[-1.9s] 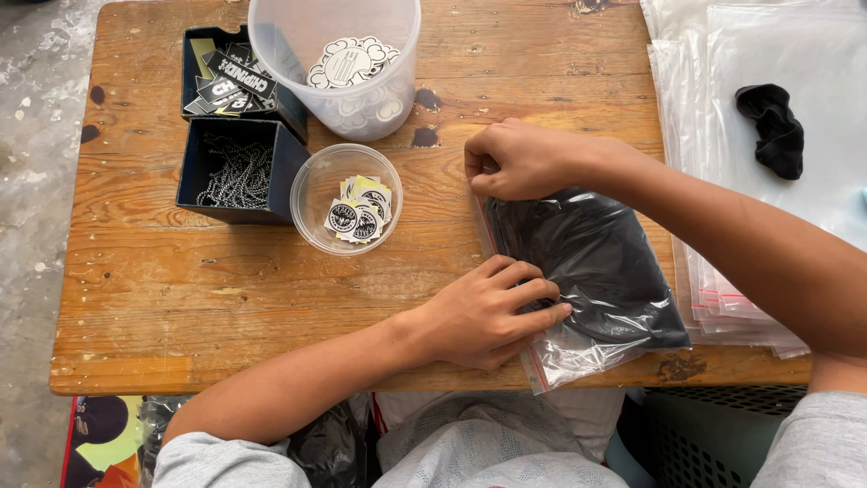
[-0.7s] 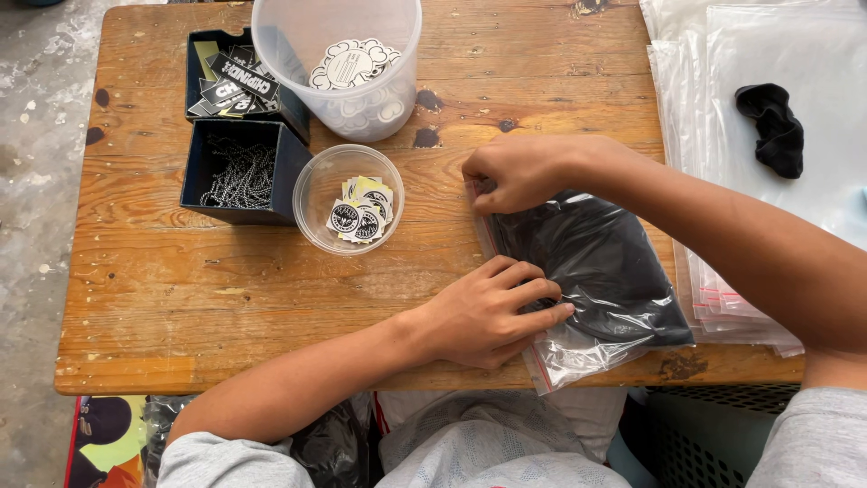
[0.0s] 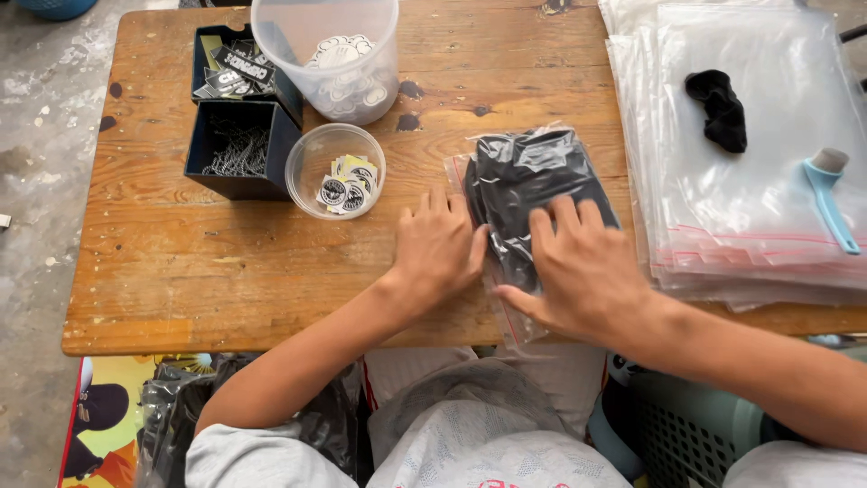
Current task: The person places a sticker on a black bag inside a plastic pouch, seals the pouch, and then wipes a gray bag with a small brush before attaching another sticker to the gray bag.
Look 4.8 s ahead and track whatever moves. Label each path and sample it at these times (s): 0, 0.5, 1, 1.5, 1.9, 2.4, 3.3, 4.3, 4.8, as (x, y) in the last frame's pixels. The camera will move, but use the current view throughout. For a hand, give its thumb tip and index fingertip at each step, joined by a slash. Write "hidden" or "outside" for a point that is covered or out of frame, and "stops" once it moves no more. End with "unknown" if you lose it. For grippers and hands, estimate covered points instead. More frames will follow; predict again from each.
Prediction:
black bag in clear plastic pouch: (539, 217) (663, 268) (550, 294) outside outside hidden hidden hidden hidden
gray bag with flap and white label: hidden hidden hidden hidden hidden (779, 281) (795, 362) (791, 407) (842, 406)
left hand: (485, 231)/(456, 211) (511, 220)/(483, 199) (363, 385)/(357, 337) outside outside (696, 366)/(700, 360) (732, 352)/(719, 296) (736, 367)/(725, 324) (851, 366)/(837, 338)
right hand: (497, 279)/(545, 229) (759, 219)/(766, 226) (778, 186)/(760, 162) (298, 395)/(291, 383) (496, 367)/(474, 358) (853, 316)/(837, 304) (824, 417)/(860, 414) (826, 450)/(841, 475) outside

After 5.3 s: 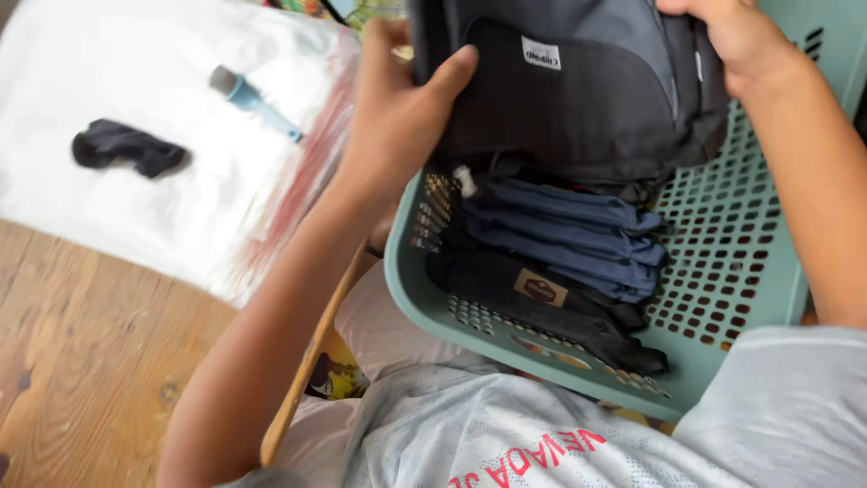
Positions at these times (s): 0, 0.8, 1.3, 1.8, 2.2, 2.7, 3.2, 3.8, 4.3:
gray bag with flap and white label: (569, 75) (117, 420) (139, 366) (142, 368) (122, 382) (132, 377) (134, 373) (132, 374) (132, 380)
small light blue brush: (255, 104) (255, 104) (255, 104) (234, 85) (99, 151) outside outside outside (7, 411)
left hand: (467, 51)/(424, 51) outside (72, 404)/(27, 433) (151, 370)/(127, 391) (93, 425)/(77, 433) (82, 458)/(37, 442) (94, 457)/(41, 441) (94, 457)/(37, 444) (82, 464)/(34, 449)
right hand: (662, 10)/(654, 0) (178, 410)/(165, 368) (183, 319)/(218, 298) (250, 110)/(269, 80) (143, 159)/(119, 130) (21, 324)/(2, 317) outside outside (36, 395)/(15, 395)

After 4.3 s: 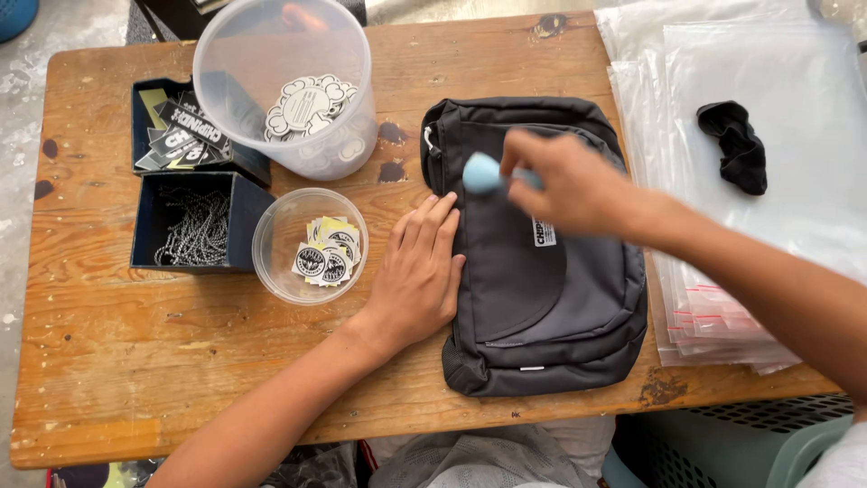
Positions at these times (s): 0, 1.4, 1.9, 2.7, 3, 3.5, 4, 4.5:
small light blue brush: (494, 175) (496, 118) (530, 392) (565, 194) (585, 144) (600, 202) (598, 201) (589, 203)
left hand: (459, 254)/(459, 209) (453, 257)/(456, 216) (455, 253)/(455, 216) (459, 261)/(459, 220) (460, 261)/(461, 220) (585, 315)/(552, 279) (434, 267)/(422, 277) (463, 293)/(470, 263)
right hand: (517, 190)/(508, 173) (513, 133)/(507, 122) (555, 375)/(539, 373) (590, 194)/(586, 186) (594, 162)/(599, 140) (595, 249)/(602, 211) (593, 247)/(600, 214) (591, 247)/(590, 216)

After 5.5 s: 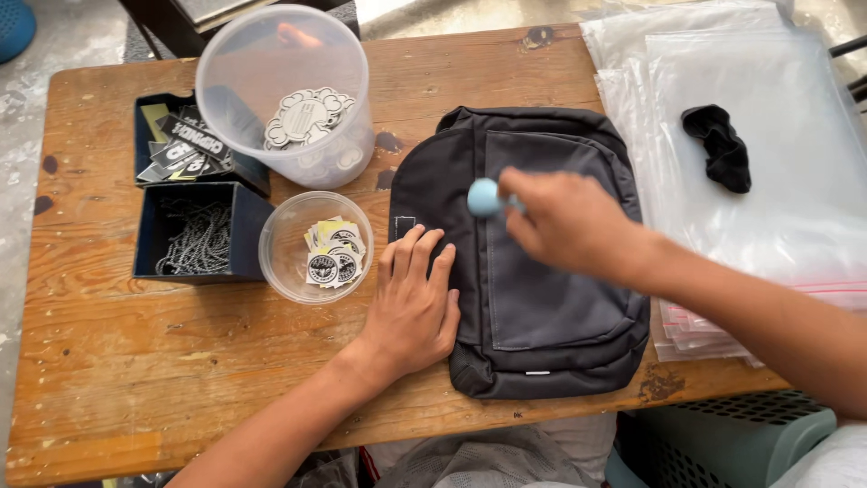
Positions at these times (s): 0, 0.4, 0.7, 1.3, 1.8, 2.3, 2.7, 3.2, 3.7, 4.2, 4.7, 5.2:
small light blue brush: (494, 199) (523, 330) (521, 259) (515, 256) (558, 265) (566, 136) (615, 114) (568, 130) (589, 128) (626, 145) (641, 339) (653, 355)
left hand: (453, 296)/(453, 250) (448, 297)/(466, 251) (462, 299)/(491, 272) (464, 297)/(489, 272) (506, 295)/(494, 287) (525, 271)/(508, 263) (543, 181)/(557, 124) (540, 180)/(547, 154) (538, 183)/(546, 163) (536, 185)/(545, 164) (543, 186)/(546, 154) (595, 347)/(580, 327)
right hand: (512, 222)/(505, 200) (549, 340)/(521, 320) (550, 264)/(518, 239) (537, 271)/(524, 253) (585, 268)/(577, 260) (579, 148)/(583, 130) (626, 128)/(631, 115) (581, 137)/(580, 127) (597, 141)/(597, 129) (636, 150)/(634, 143) (656, 348)/(646, 339) (682, 383)/(662, 355)

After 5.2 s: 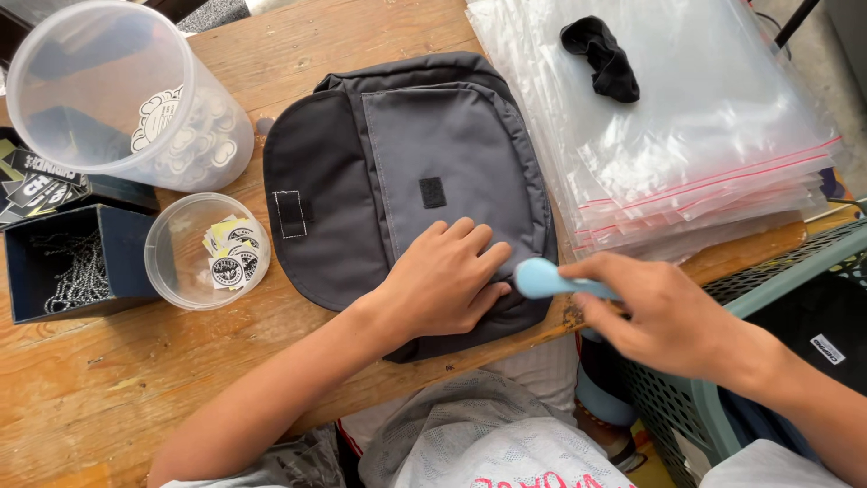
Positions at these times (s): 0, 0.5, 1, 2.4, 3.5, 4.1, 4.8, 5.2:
gray bag with flap and white label: (427, 203) (426, 207) (422, 207) (421, 209) (412, 216) (404, 223) (400, 224) (412, 225)
small light blue brush: (555, 281) (504, 290) (530, 292) (500, 136) (384, 137) (354, 192) (427, 307) (465, 273)
left hand: (504, 285)/(485, 270) (493, 260)/(475, 272) (473, 289)/(471, 278) (443, 317)/(468, 284) (458, 329)/(433, 304) (423, 363)/(425, 324) (366, 361)/(331, 334) (383, 351)/(363, 279)
right hand: (584, 301)/(563, 278) (545, 305)/(519, 291) (557, 298)/(537, 274) (539, 143)/(513, 145) (408, 152)/(394, 140) (382, 195)/(364, 191) (453, 307)/(431, 303) (489, 277)/(471, 273)

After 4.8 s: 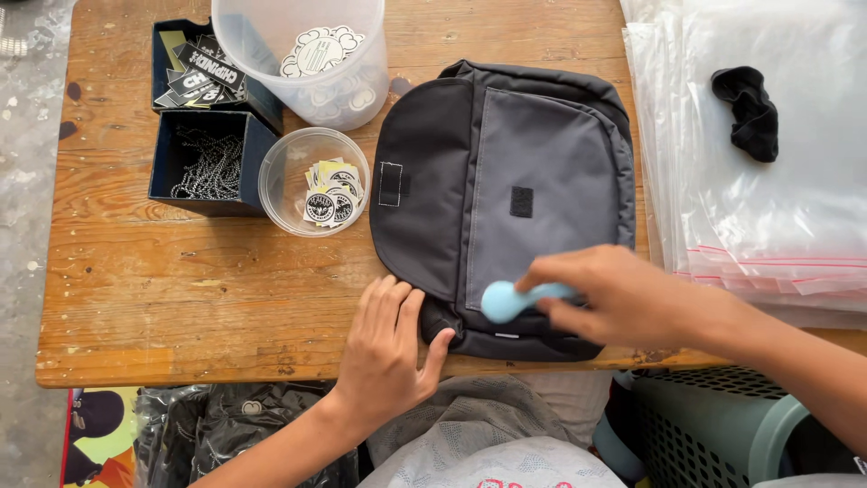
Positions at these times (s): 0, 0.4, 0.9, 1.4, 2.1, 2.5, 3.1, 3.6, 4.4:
gray bag with flap and white label: (520, 211) (539, 215) (537, 214) (535, 210) (543, 217) (545, 209) (547, 215) (533, 221) (555, 211)
small light blue brush: (519, 298) (566, 277) (550, 257) (521, 205) (639, 296) (512, 338) (661, 234) (771, 190) (655, 190)
left hand: (449, 331)/(421, 295) (471, 326)/(478, 252) (484, 259)/(488, 237) (466, 236)/(477, 216) (509, 280)/(494, 235) (519, 286)/(517, 242) (522, 291)/(524, 245) (613, 211)/(649, 207) (611, 185)/(647, 182)
right hand: (546, 306)/(523, 296) (592, 288)/(571, 279) (569, 271)/(554, 257) (542, 224)/(528, 211) (660, 326)/(645, 303) (551, 344)/(531, 339) (691, 272)/(685, 247) (779, 210)/(781, 181) (667, 210)/(659, 192)

